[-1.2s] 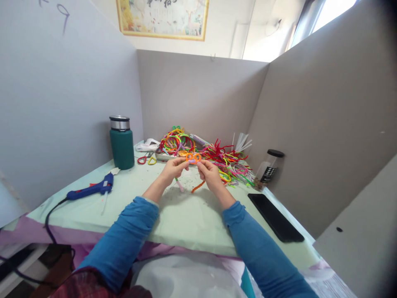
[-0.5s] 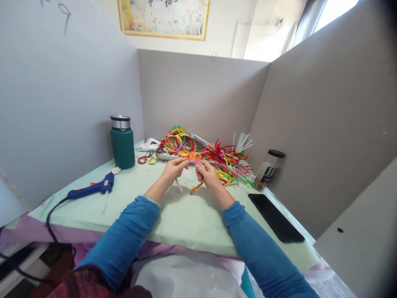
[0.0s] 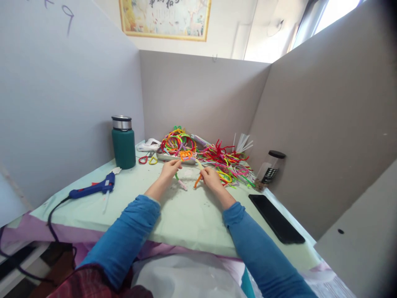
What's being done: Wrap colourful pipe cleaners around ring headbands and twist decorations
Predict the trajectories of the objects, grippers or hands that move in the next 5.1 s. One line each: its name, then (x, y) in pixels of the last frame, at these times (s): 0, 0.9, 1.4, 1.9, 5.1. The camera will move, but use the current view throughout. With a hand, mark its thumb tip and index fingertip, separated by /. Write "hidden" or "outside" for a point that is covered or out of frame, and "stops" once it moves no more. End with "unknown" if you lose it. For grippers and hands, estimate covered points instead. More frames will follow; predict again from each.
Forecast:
pipe-cleaner-wrapped headband with orange decoration: (187, 159) (190, 156) (191, 154) (185, 141) (173, 140)
left hand: (183, 162)/(183, 164) (184, 162)/(183, 166) (186, 168)/(183, 171) (174, 164)/(170, 162) (189, 184)/(190, 187)
right hand: (202, 172)/(201, 177) (200, 170)/(201, 175) (200, 170)/(201, 174) (193, 157)/(192, 161) (214, 144)/(212, 141)

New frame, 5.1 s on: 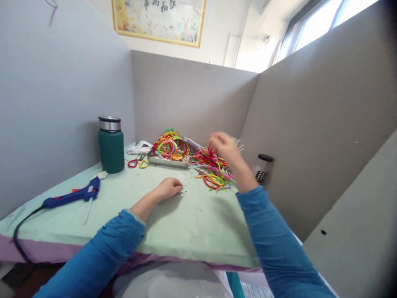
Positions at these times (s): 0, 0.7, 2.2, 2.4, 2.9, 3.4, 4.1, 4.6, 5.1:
bunch of bare white headbands: hidden (239, 175) (184, 170) (183, 171) (184, 169) (182, 172) (175, 168) (179, 172) (178, 175)
left hand: (182, 189)/(183, 192) (189, 191)/(190, 194) (185, 171)/(186, 170) (184, 171)/(185, 171) (174, 163)/(175, 167) (171, 161)/(172, 167) (167, 156)/(168, 164) (178, 161)/(176, 171) (178, 163)/(177, 170)
right hand: (206, 148)/(205, 145) (224, 176)/(227, 174) (184, 178)/(182, 181) (185, 177)/(183, 180) (197, 167)/(195, 170) (203, 165)/(203, 169) (206, 160)/(203, 168) (185, 168)/(185, 172) (185, 172)/(183, 171)

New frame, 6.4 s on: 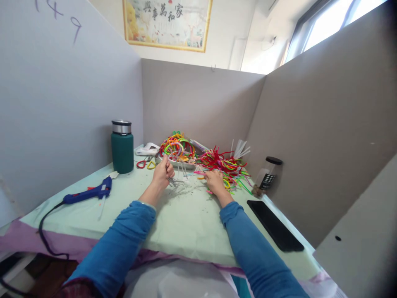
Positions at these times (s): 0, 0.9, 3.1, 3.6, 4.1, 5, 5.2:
bunch of bare white headbands: (176, 167) (173, 172) (244, 167) (246, 171) stops
hot pink pipe cleaner: hidden hidden hidden hidden (197, 186) (185, 174) (177, 174)
hot pink pipe cleaner: hidden hidden hidden hidden (198, 193) (195, 178) (195, 178)
left hand: (165, 152)/(167, 166) (183, 161)/(182, 170) (186, 170)/(187, 170) (187, 173)/(189, 174) (189, 183)/(191, 182) (183, 175)/(182, 180) (181, 172)/(179, 178)
right hand: (205, 176)/(204, 179) (195, 182)/(198, 186) (241, 172)/(239, 172) (242, 172)/(249, 170) (205, 185)/(202, 184) (203, 183)/(203, 177) (205, 180)/(203, 176)

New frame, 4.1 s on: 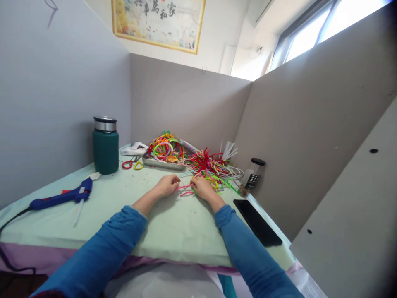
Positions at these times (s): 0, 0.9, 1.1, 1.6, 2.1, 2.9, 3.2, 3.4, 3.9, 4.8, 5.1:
hot pink pipe cleaner: (185, 187) (174, 175) (166, 175) (160, 178) (159, 177) (174, 164) (170, 135) (166, 141) (170, 159) (184, 157) (189, 160)
hot pink pipe cleaner: (187, 194) (184, 179) (184, 179) (185, 184) (174, 181) (164, 182) (159, 183) hidden hidden hidden hidden
pale pink pipe cleaner: (179, 186) (179, 186) (179, 186) (179, 186) (179, 186) (179, 186) (172, 179) (180, 176) hidden hidden hidden
left hand: (178, 184)/(180, 183) (172, 176)/(171, 181) (170, 173)/(167, 179) (167, 169)/(167, 173) (164, 171)/(162, 167) (171, 164)/(174, 167) (154, 153)/(159, 153) (154, 154)/(157, 153) (168, 161)/(169, 164) (182, 181)/(181, 181) (181, 180)/(179, 181)
right hand: (194, 185)/(191, 185) (192, 183)/(192, 177) (194, 181)/(192, 177) (197, 181)/(193, 180) (189, 184)/(185, 176) (194, 178)/(194, 179) (188, 176)/(187, 173) (153, 189)/(153, 185) (202, 176)/(204, 181) (182, 174)/(185, 178) (184, 174)/(187, 177)

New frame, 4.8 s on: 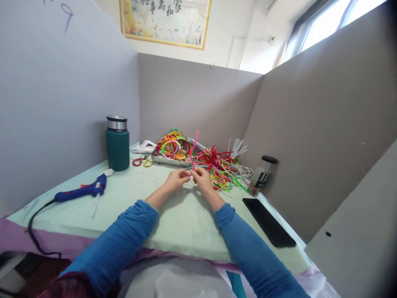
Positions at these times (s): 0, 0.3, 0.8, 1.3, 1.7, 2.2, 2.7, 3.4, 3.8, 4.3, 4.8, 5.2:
hot pink pipe cleaner: (192, 155) (197, 157) (201, 159) (209, 162) (209, 162) (211, 162) (209, 165) (211, 168) (204, 174) (193, 189) (201, 205) (204, 205)
left hand: (191, 178)/(189, 178) (190, 178)/(187, 178) (188, 175)/(185, 178) (189, 179)/(187, 180) (192, 178)/(190, 179) (191, 176)/(187, 178) (193, 179)/(190, 181) (193, 182)/(191, 185) (195, 179)/(192, 187) (196, 193)/(190, 195) (187, 168)/(186, 171) (184, 168)/(180, 173)
right hand: (191, 171)/(193, 175) (193, 171)/(195, 175) (189, 173)/(193, 176) (190, 170)/(193, 172) (191, 171)/(194, 172) (193, 170)/(193, 168) (205, 164)/(203, 167) (213, 162)/(211, 166) (206, 165)/(205, 169) (201, 167)/(200, 170) (185, 179)/(185, 184) (187, 179)/(188, 184)

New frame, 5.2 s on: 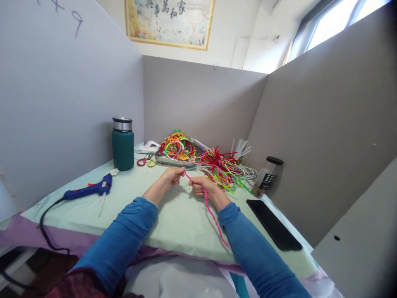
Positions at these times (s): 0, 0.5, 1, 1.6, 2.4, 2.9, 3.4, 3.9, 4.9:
hot pink pipe cleaner: (207, 205) (206, 204) (201, 196) (196, 191) (189, 180) (180, 171) (178, 165) (177, 159) (167, 156)
left hand: (187, 168)/(183, 173) (190, 170)/(187, 172) (182, 164)/(176, 167) (185, 166)/(183, 169) (188, 169)/(186, 170) (179, 163)/(177, 165) (182, 166)/(182, 165) (187, 169)/(186, 170) (184, 169)/(183, 168)
right hand: (190, 179)/(191, 184) (189, 177)/(189, 182) (185, 179)/(182, 184) (185, 178)/(183, 182) (186, 176)/(184, 182) (184, 178)/(183, 182) (182, 183)/(182, 187) (187, 178)/(186, 182) (187, 183)/(185, 185)

